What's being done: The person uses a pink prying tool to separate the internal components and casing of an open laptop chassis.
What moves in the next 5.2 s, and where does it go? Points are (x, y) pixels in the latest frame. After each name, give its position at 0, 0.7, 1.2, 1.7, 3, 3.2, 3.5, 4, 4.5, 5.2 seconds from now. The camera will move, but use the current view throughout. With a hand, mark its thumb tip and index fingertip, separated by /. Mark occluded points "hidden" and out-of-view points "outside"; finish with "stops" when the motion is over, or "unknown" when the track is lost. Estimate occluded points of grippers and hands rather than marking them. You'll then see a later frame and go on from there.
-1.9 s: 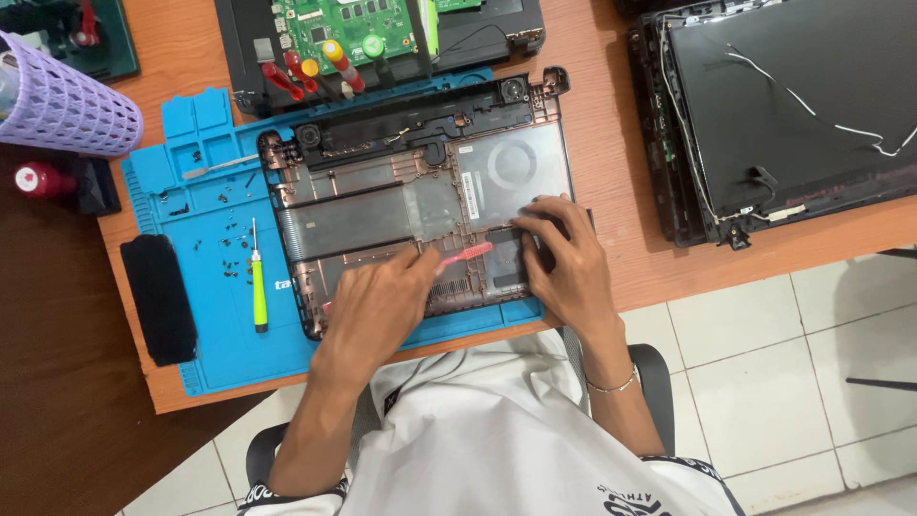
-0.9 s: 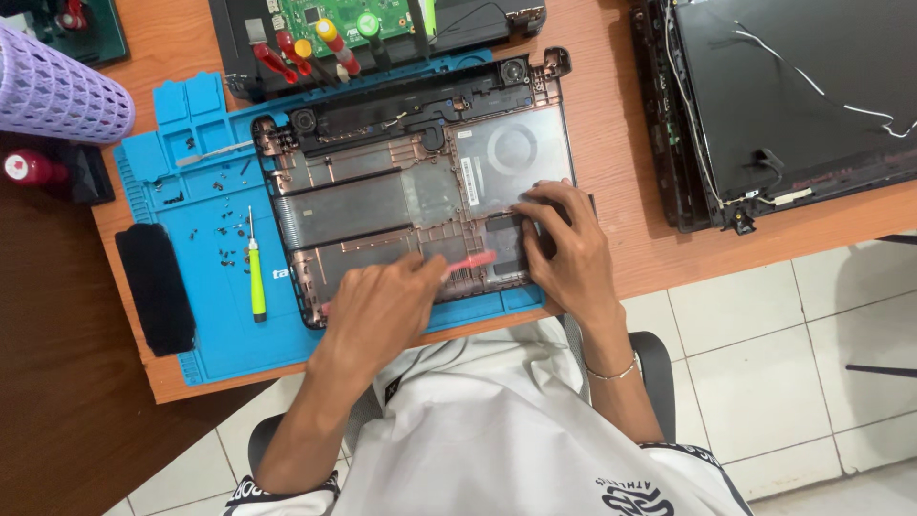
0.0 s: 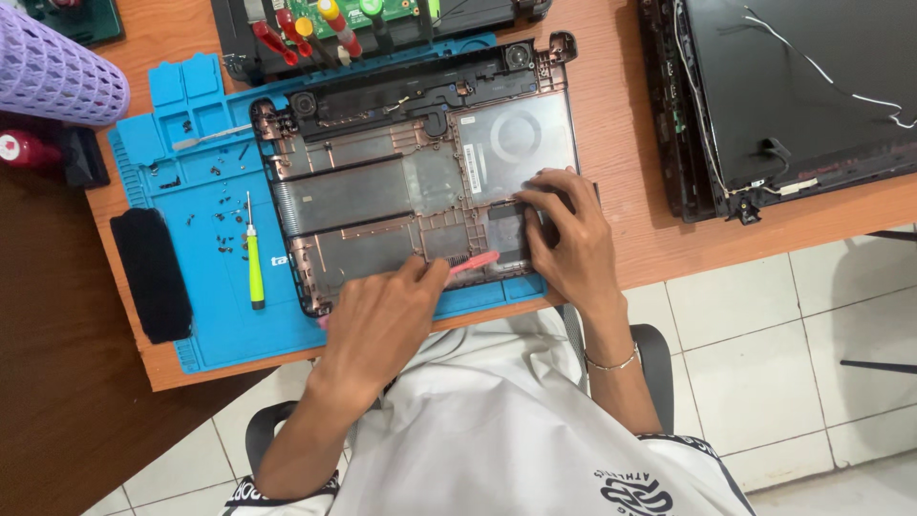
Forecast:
pink toothbrush-like tool: (446, 274) (442, 290) (430, 290) (437, 285) (419, 283) (425, 289) (423, 288) (423, 287) (436, 282) (428, 285)
small black cover panel: (509, 234) (509, 234) (509, 234) (509, 234) (509, 234) (594, 221) stops
left hand: (421, 288)/(424, 283) (422, 303)/(425, 293) (426, 298)/(407, 304) (439, 291)/(417, 299) (418, 289)/(399, 295) (426, 288)/(407, 296) (425, 290)/(405, 298) (424, 290)/(403, 297) (435, 286)/(415, 291) (427, 289)/(407, 297)
right hand: (530, 215)/(524, 195) (529, 214)/(520, 194) (529, 212)/(521, 195) (530, 215)/(521, 196) (529, 212)/(517, 195) (516, 222)/(503, 201) (511, 220)/(499, 201) stops

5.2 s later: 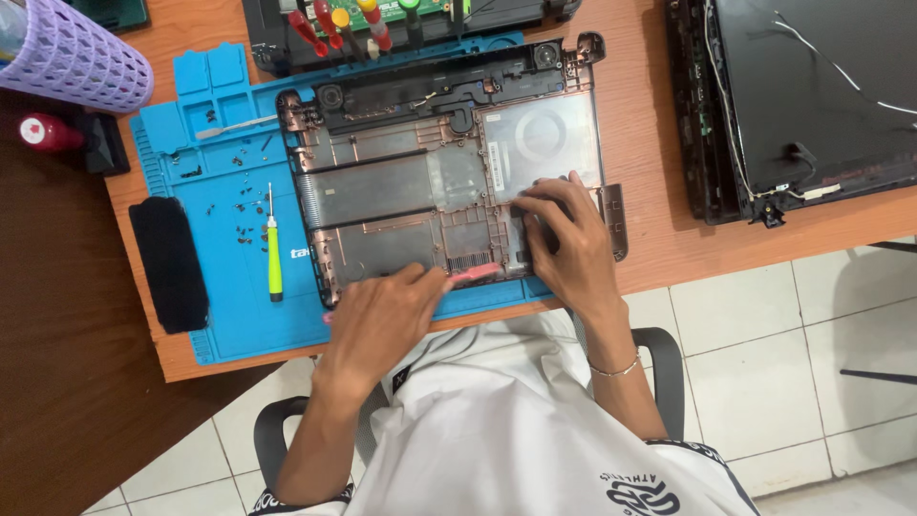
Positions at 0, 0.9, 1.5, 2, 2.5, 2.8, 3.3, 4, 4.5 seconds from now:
pink toothbrush-like tool: (447, 282) (448, 287) (441, 276) (440, 275) (440, 275) (435, 275) (436, 277) (426, 277) (428, 273)
left hand: (446, 286)/(425, 294) (447, 294)/(429, 298) (437, 279)/(423, 285) (435, 277)/(420, 281) (437, 279)/(424, 281) (433, 278)/(419, 282) (433, 280)/(414, 289) (420, 283)/(407, 287) (418, 280)/(409, 281)

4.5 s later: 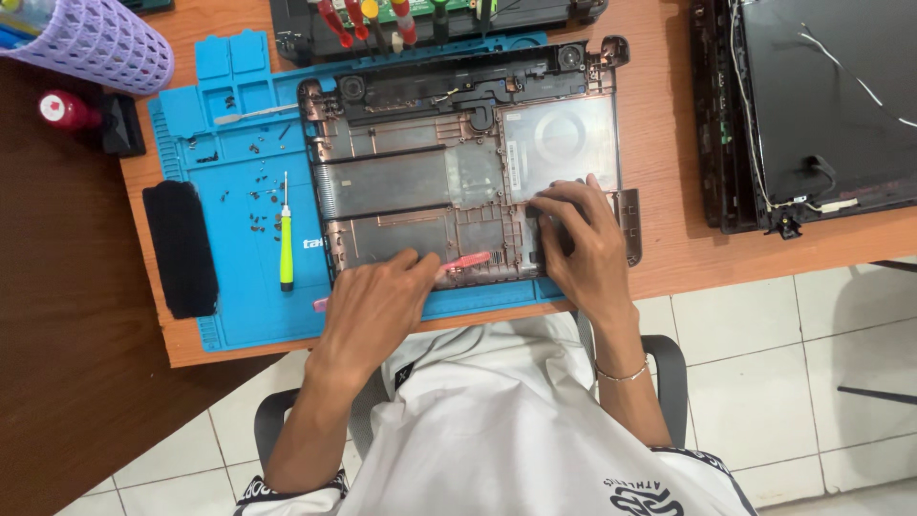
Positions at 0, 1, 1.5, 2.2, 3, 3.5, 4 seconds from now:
pink toothbrush-like tool: (437, 269) (420, 284) (421, 275) (428, 277) (415, 295) (407, 287) (423, 288)
left hand: (427, 275)/(417, 276) (423, 289)/(401, 296) (419, 282)/(397, 292) (418, 280)/(414, 281) (411, 302)/(398, 304) (402, 297)/(382, 305) (393, 310)/(402, 295)

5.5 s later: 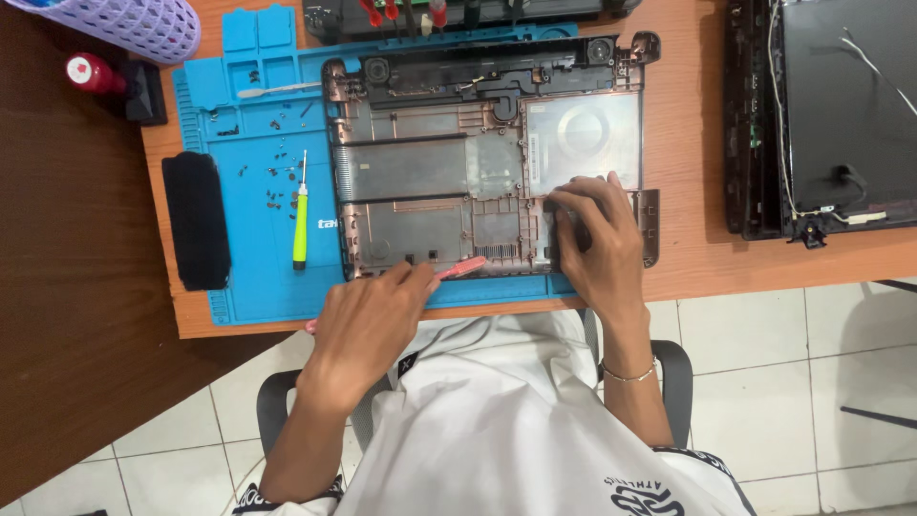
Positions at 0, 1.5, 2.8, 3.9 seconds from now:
pink toothbrush-like tool: (431, 278) (455, 264) (473, 269) (480, 252)
left hand: (431, 284)/(413, 288) (457, 270)/(435, 277) (470, 272)/(454, 275) (466, 264)/(460, 262)

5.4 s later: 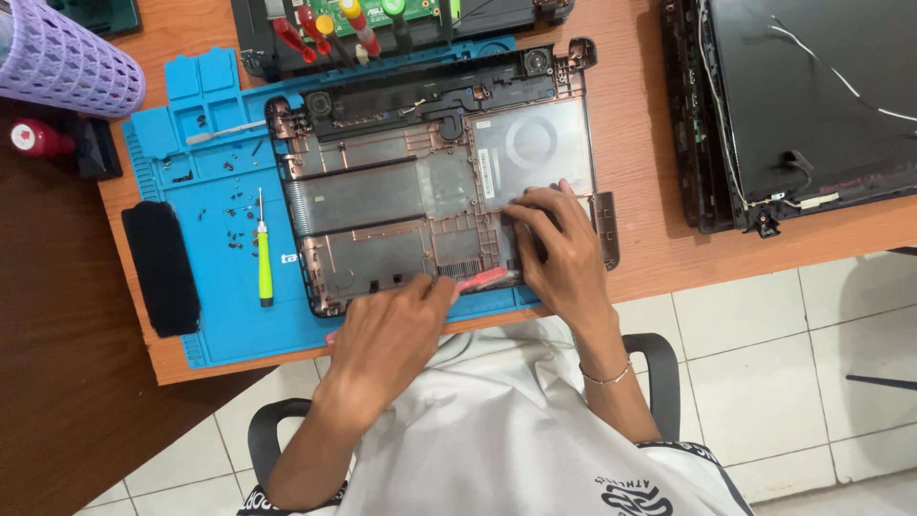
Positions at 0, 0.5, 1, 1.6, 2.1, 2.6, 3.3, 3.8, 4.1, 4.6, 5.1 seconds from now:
pink toothbrush-like tool: (454, 288) (437, 253) (436, 261) (438, 249) (441, 248) (440, 249) (450, 250) (432, 248) (423, 236) stops
left hand: (439, 301)/(432, 301) (436, 263)/(424, 263) (425, 270)/(421, 269) (434, 258)/(419, 260) (437, 256)/(423, 256) (434, 256)/(424, 253) (445, 259)/(435, 257) (429, 259)/(423, 252) (422, 246)/(412, 244) (428, 248)/(414, 244) (429, 245)/(416, 247)

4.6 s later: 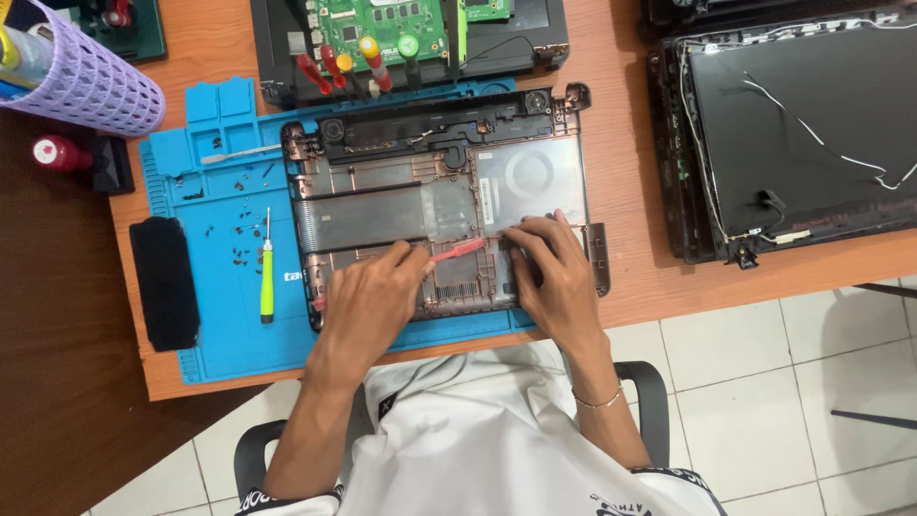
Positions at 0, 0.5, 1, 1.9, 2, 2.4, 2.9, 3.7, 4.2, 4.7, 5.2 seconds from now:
pink toothbrush-like tool: (428, 259) (428, 260) (425, 259) (431, 261) (432, 259) (432, 249) (431, 244) (424, 237) (424, 260) (444, 235) (417, 243)
left hand: (427, 268)/(414, 264) (429, 264)/(416, 266) (423, 264)/(410, 264) (429, 269)/(418, 267) (432, 266)/(419, 266) (429, 257)/(416, 261) (412, 249)/(414, 247) (424, 243)/(407, 252) (423, 264)/(410, 264) (446, 241)/(430, 243) (417, 250)/(399, 255)

